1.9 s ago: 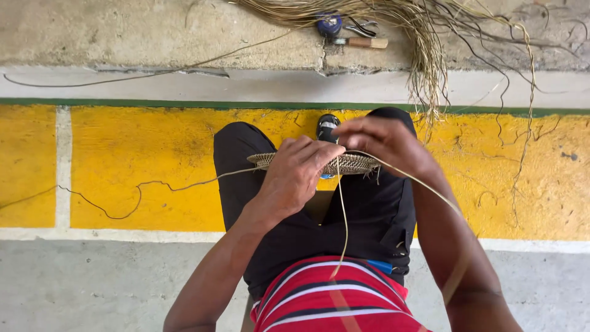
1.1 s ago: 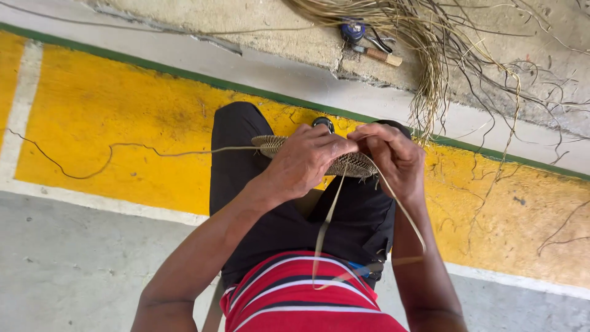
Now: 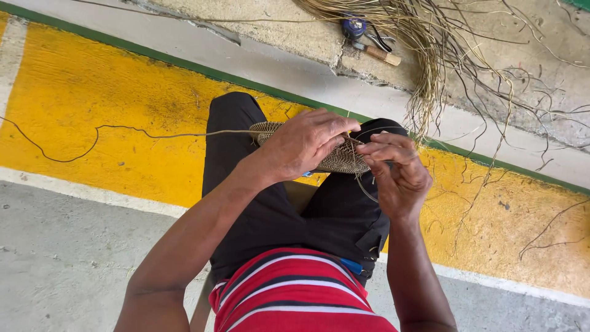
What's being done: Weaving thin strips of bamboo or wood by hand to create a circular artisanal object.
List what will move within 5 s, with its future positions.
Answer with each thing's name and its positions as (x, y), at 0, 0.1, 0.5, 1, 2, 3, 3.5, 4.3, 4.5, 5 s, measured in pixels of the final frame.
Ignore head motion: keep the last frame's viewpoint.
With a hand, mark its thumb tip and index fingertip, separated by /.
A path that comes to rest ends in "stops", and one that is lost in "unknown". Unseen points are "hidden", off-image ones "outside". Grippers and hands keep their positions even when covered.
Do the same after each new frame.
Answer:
round woven disc: (313, 148) (313, 148) (311, 147) (316, 149) (319, 155) (308, 163) (314, 162) (321, 160) (322, 161) (320, 154)
pale flat weaving strip: (367, 192) (365, 190) (415, 191) (383, 202) (376, 127) (373, 162) (372, 161) (379, 164) (383, 169) (373, 187)
long thin wavy core strand: (100, 127) (104, 128) (101, 131) (111, 127) (127, 134) (121, 76) (124, 97) (138, 103) (121, 112) (117, 103)
left hand: (341, 144)/(357, 123) (339, 146)/(354, 124) (337, 147)/(354, 124) (338, 148)/(354, 123) (325, 160)/(320, 145) (303, 153)/(310, 141) (306, 169)/(315, 158) (329, 163)/(338, 156) (335, 165)/(336, 156) (330, 159)/(356, 147)
right hand: (365, 157)/(372, 156) (369, 156)/(376, 156) (356, 148)/(360, 151) (493, 242)/(476, 220) (352, 170)/(352, 157) (353, 178)/(337, 162) (342, 182)/(343, 170) (359, 150)/(362, 139) (358, 140)/(362, 134) (370, 143)/(367, 126)

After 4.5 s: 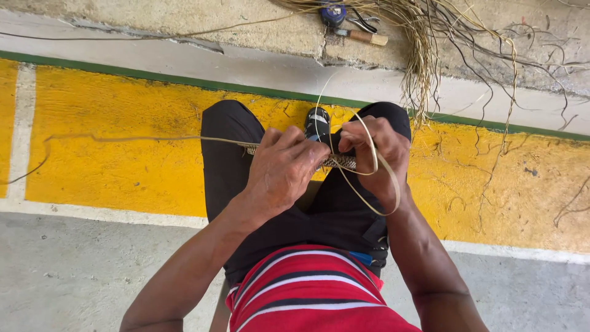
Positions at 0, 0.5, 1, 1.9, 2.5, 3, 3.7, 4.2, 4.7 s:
round woven disc: (312, 158) (309, 152) (308, 150) (307, 154) (312, 153) (308, 154) (307, 147) stops
pale flat weaving strip: (376, 159) (368, 178) (345, 166) (356, 244) (361, 247) (411, 231) (402, 207) (370, 197) (380, 204)
long thin wavy core strand: (101, 139) (98, 131) (95, 130) (97, 125) (103, 131) (97, 134) (84, 128) (94, 136) (93, 138)
left hand: (325, 160)/(325, 152) (321, 154)/(344, 139) (320, 152)/(343, 140) (326, 155)/(350, 144) (328, 149)/(342, 132) (328, 152)/(345, 137) (332, 141)/(347, 129) (325, 136)/(332, 115) (325, 140)/(336, 128)
right hand: (347, 131)/(349, 125) (360, 133)/(354, 116) (348, 111)/(344, 91) (368, 99)/(357, 100) (450, 47)/(425, 41) (348, 115)/(345, 102) (380, 127)/(396, 110) (348, 148)/(352, 146) (373, 144)/(370, 130)

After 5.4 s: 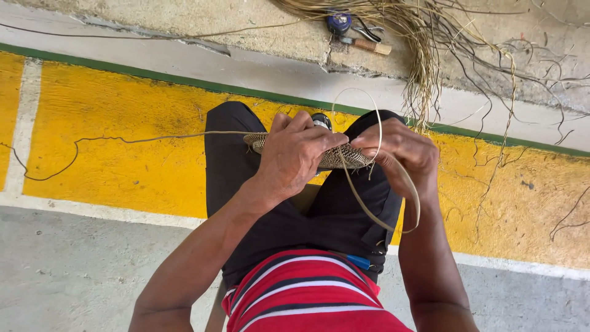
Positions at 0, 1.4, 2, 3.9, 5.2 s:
pale flat weaving strip: (413, 198) (318, 243) (261, 173) hidden (398, 196)
left hand: (329, 147)/(345, 135) (330, 153)/(344, 142) (330, 151)/(348, 138) (335, 147)/(348, 131) (327, 137)/(333, 122)
right hand: (364, 141)/(359, 133) (352, 96)/(341, 84) (362, 19)/(354, 26) unknown

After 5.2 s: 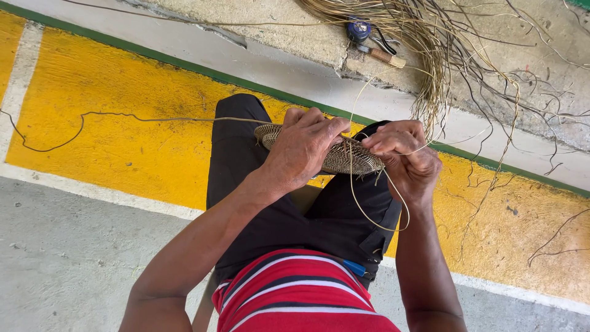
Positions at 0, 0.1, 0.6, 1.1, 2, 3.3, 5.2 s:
pale flat weaving strip: (404, 205) (401, 204) (397, 200) (415, 185) (408, 191) hidden hidden
long thin wavy core strand: (111, 113) (111, 111) (112, 105) (118, 107) (110, 108) (115, 108) (132, 102)
left hand: (337, 138)/(345, 125) (337, 139)/(346, 126) (341, 144)/(347, 135) (339, 146)/(346, 139) (340, 152)/(357, 141) (344, 149)/(353, 130) (342, 159)/(366, 145)
right hand: (369, 153)/(373, 149) (367, 152)/(371, 149) (375, 148)/(372, 134) (429, 103)/(414, 96) (355, 105)/(349, 104) unknown

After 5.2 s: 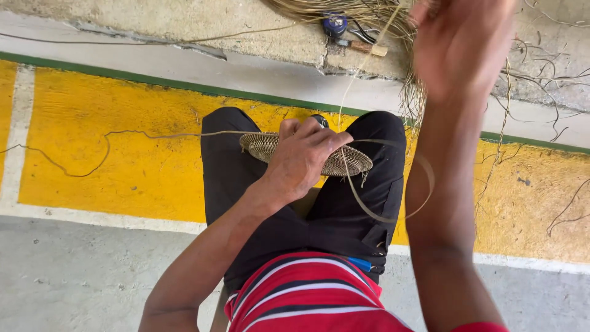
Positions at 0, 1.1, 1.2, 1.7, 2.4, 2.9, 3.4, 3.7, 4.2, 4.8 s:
pale flat weaving strip: hidden (359, 188) (353, 193) (377, 159) (389, 154) (398, 126) (392, 149) (388, 155) (327, 185) (368, 167)
long thin wavy core strand: (112, 132) (100, 127) (99, 127) (104, 135) (95, 138) (88, 125) (83, 131) (85, 127) (92, 118) (98, 123)
left hand: (328, 153)/(348, 135) (333, 147)/(329, 130) (333, 146)/(331, 129) (332, 143)/(330, 130) (328, 141)/(335, 130) (336, 139)/(345, 131) (336, 140)/(347, 131) (334, 144)/(347, 136) (333, 144)/(347, 139) (334, 148)/(350, 141)

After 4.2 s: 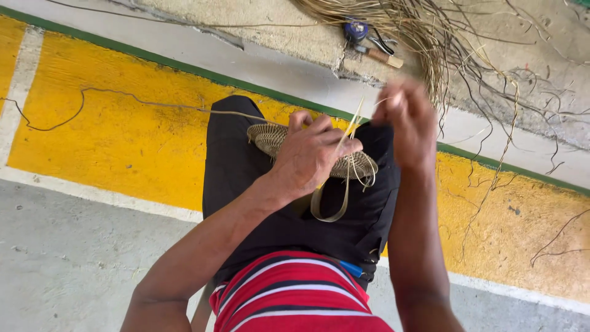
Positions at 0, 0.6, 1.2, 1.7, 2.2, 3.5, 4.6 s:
pale flat weaving strip: (332, 189) (374, 177) (362, 89) (357, 229) hidden (356, 206) (395, 176)
long thin wavy core strand: (106, 90) (112, 95) (110, 96) (99, 102) (91, 96) (103, 107) (124, 112)
left hand: (343, 149)/(359, 145) (344, 153)/(361, 148) (340, 150)/(352, 144) (337, 147)/(353, 139) (334, 148)/(353, 137) (340, 141)/(350, 123) (342, 147)/(347, 138)
right hand: (394, 91)/(386, 88) (368, 111)/(366, 115) (392, 24)/(382, 32) (401, 125)/(392, 113) unknown

